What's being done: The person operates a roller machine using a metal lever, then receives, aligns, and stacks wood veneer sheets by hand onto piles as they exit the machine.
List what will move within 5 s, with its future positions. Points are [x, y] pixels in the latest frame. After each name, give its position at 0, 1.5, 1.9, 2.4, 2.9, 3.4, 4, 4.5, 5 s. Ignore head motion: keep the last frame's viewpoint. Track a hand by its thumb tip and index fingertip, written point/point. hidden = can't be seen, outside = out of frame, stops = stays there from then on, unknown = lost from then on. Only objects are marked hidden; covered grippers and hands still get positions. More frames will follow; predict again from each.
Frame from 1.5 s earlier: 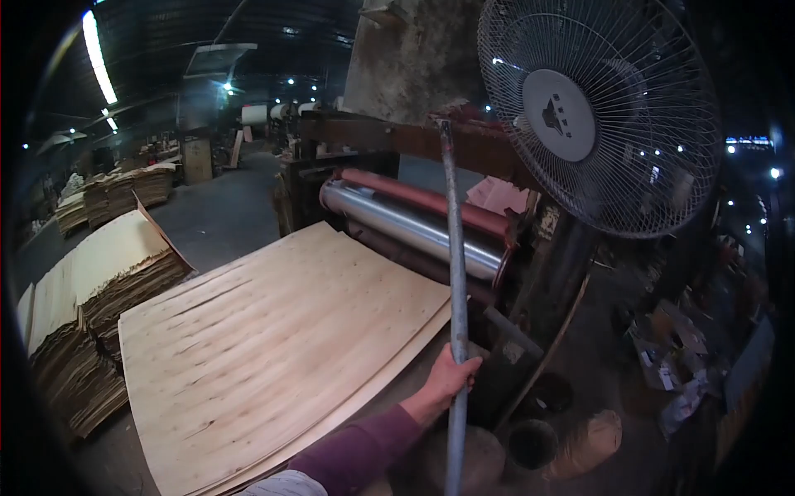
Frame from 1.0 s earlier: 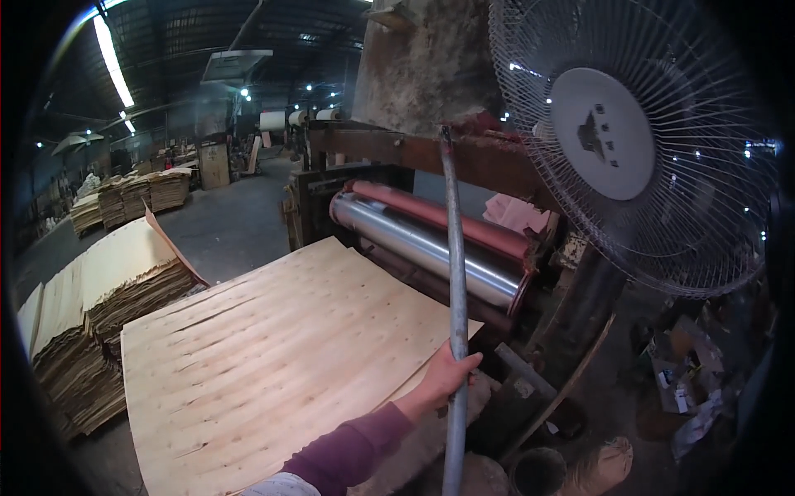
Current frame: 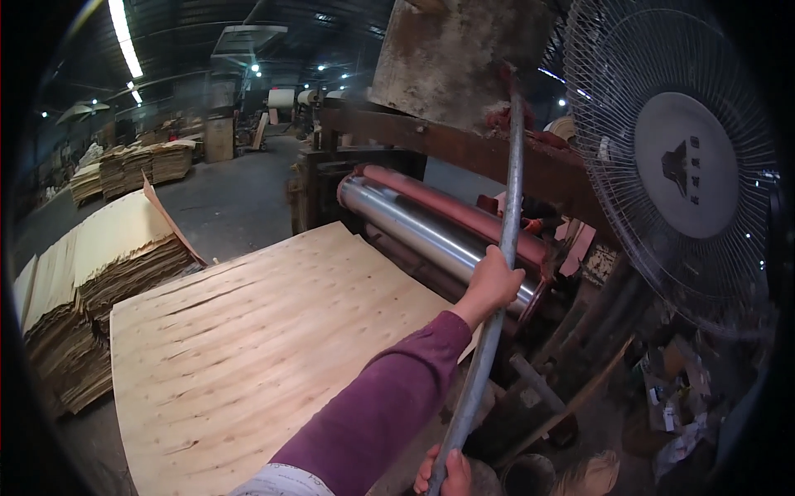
long grey metal pipe: [509, 242] [502, 237] [511, 226] [510, 226] [510, 232] [519, 229] [512, 235] [504, 253] [494, 293]
left hand: [519, 271]/[502, 263] [508, 267]/[493, 260] [514, 266]/[498, 257] [515, 267]/[500, 259] [515, 270]/[502, 260] [530, 263]/[519, 248] [523, 273]/[515, 266] [510, 273]/[501, 273] [493, 349]/[480, 345]
right hand: [449, 448]/[429, 451] [430, 447]/[412, 447] [446, 441]/[424, 442] [451, 441]/[429, 444] [455, 448]/[430, 451] [472, 446]/[442, 448] [459, 456]/[434, 458] [436, 460]/[413, 462] outside

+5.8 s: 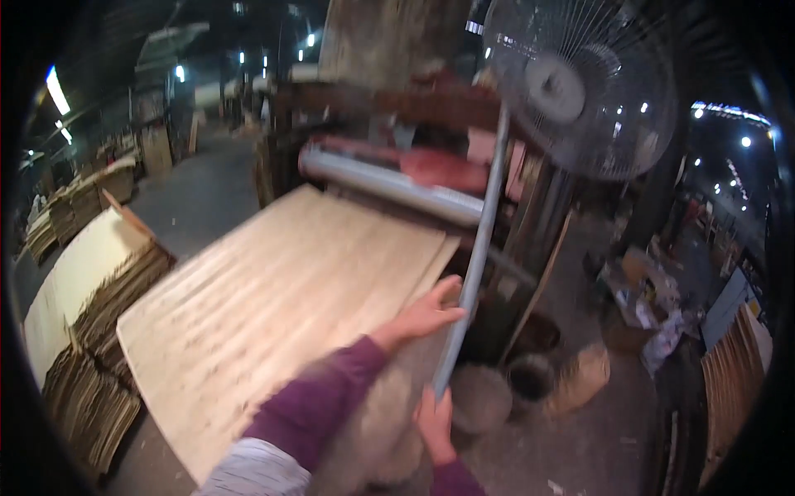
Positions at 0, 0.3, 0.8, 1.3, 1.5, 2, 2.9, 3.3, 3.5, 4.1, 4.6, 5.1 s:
long grey metal pipe: [483, 242] [454, 271] [443, 256] stops
left hand: [460, 311]/[458, 276] [226, 416]/[212, 396] [232, 433]/[231, 410] [53, 315]/[43, 275] [37, 234]/[30, 204] [99, 170]/[105, 145] [65, 202]/[70, 177] [61, 269]/[66, 255] [64, 317]/[72, 320] [116, 450]/[134, 468] [113, 395]/[126, 410] [95, 366]/[108, 376]
right hand: [426, 391]/[431, 387] [408, 373]/[412, 380] [306, 448]/[323, 437] [146, 419]/[144, 398] unknown

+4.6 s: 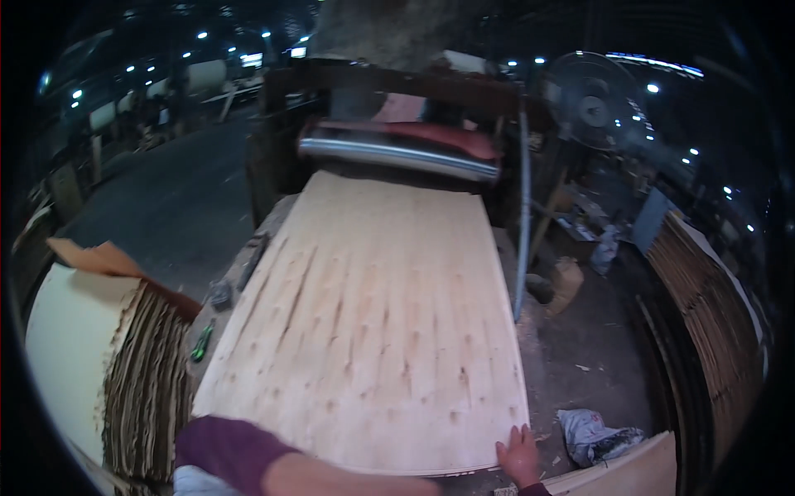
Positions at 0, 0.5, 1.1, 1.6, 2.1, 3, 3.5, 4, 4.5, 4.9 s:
veneer sheet with many dark cracks: [379, 283] [379, 283] [386, 289] [398, 283] [391, 283] [394, 285] [398, 284] [401, 287] [409, 287] [419, 287]
left hand: [429, 477]/[436, 476] [408, 472]/[425, 459] [448, 463]/[447, 450] [340, 480]/[376, 482] [321, 434]/[337, 429] [316, 434]/[330, 429] [318, 434]/[331, 428] [321, 435]/[333, 431] [347, 454]/[346, 439] [325, 438]/[338, 433]
right hand: [498, 447]/[517, 429] [507, 436]/[525, 420] [513, 425]/[513, 419] [528, 400]/[516, 389] [497, 423]/[492, 415] [495, 423]/[489, 416] [495, 423]/[489, 417] [496, 423]/[490, 417] [494, 425]/[487, 420] [491, 425]/[484, 422]

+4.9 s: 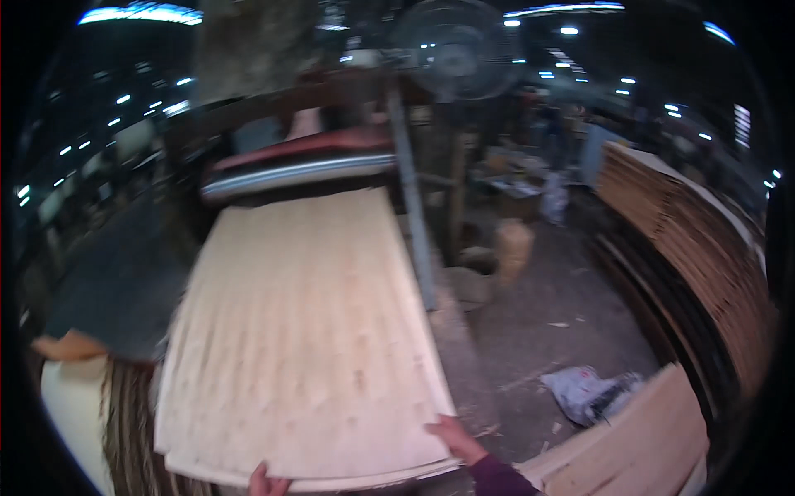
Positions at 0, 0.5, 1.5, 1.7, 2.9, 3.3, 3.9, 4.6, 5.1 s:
veneer sheet with many dark cracks: [304, 304] [267, 313] [283, 247] [282, 237] hidden hidden hidden hidden hidden
pale veneer sheet with brown knots: hidden hidden [307, 374] [300, 349] [247, 293] [257, 262] [246, 214] [246, 214] hidden
knotted veneer sheet with brown streak: hidden hidden hidden hidden hidden [309, 421] [279, 338] [276, 317] [267, 291]
left hand: [266, 462]/[279, 456] [266, 487]/[274, 478] [269, 310]/[277, 312] [290, 356]/[296, 356] [248, 477]/[252, 461] [246, 369]/[256, 360] [273, 429]/[283, 427] [234, 458]/[244, 448] [234, 442]/[231, 427]
right hand: [425, 427]/[419, 423] [457, 432]/[446, 419] [430, 446]/[459, 424] [435, 442]/[462, 421] [477, 389]/[460, 380] [433, 421]/[436, 406] [447, 420]/[445, 413] [453, 413]/[442, 405] [456, 347]/[437, 342]

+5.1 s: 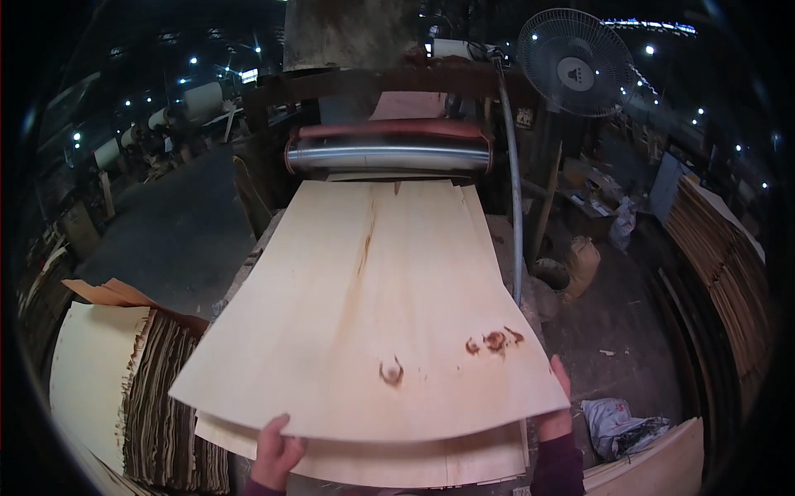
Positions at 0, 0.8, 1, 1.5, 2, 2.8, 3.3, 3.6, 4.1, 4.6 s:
knotted veneer sheet with brown streak: [379, 279] [396, 219] [396, 219] [396, 219] [396, 219] hidden hidden hidden hidden hidden
pale veneer sheet with faint stains: [385, 463] [387, 353] [382, 337] [392, 325] [391, 302] [397, 241] [400, 201] [400, 201] [400, 201] hidden
veneer sheet with wedge-shaped split: hidden hidden hidden hidden hidden [393, 374] [398, 330] [386, 319] [393, 302] [380, 249]
left hand: [297, 428]/[296, 412] [346, 379]/[351, 381] [310, 451]/[326, 450] [281, 443]/[297, 434] [294, 453]/[304, 438] [336, 304]/[347, 311] [306, 476]/[332, 479] [291, 450]/[303, 439] [305, 478]/[309, 465] [320, 356]/[327, 353]
right hand: [550, 362]/[531, 354] [510, 447]/[521, 433] [510, 424]/[515, 416] [528, 415]/[515, 404] [559, 392]/[540, 383] [500, 449]/[516, 434] [489, 412]/[481, 404] [532, 414]/[519, 401] [561, 420]/[546, 406] [497, 438]/[506, 424]

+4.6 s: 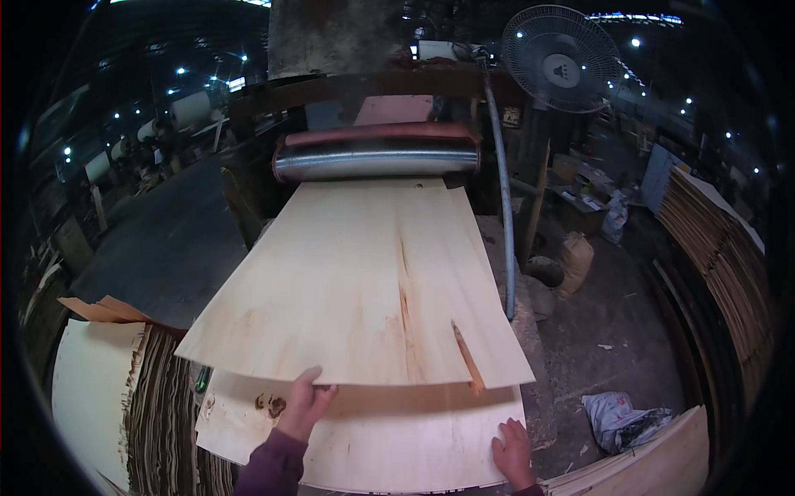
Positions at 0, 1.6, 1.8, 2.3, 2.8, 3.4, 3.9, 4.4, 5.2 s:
veneer sheet with wedge-shaped split: [366, 260] [382, 184] [382, 184] hidden hidden hidden hidden hidden hidden
pale veneer sheet with one knot cluster: [373, 428] [377, 311] [376, 287] [395, 263] [386, 207] [386, 207] [386, 207] hidden hidden
pale veneer sheet with row of knots: hidden hidden [389, 470] [389, 470] [369, 342] [377, 313] [383, 286] [389, 261] [367, 239]
pale veneer sheet with small knot holes: hidden hidden hidden hidden hidden hidden [392, 467] [392, 467] [375, 354]
left hand: [315, 367]/[322, 364] [302, 483]/[306, 473] [303, 435]/[308, 420] [320, 323]/[328, 324] [319, 461]/[337, 455] [310, 471]/[306, 458] [292, 428]/[302, 420] [319, 332]/[325, 335] [291, 469]/[325, 465]
right hand: [497, 440]/[505, 426] [556, 428]/[537, 415] [547, 369]/[527, 364] [506, 446]/[517, 430] [503, 417]/[499, 409] [525, 415]/[512, 405] [548, 371]/[529, 368] [504, 448]/[514, 433] [553, 389]/[533, 373]

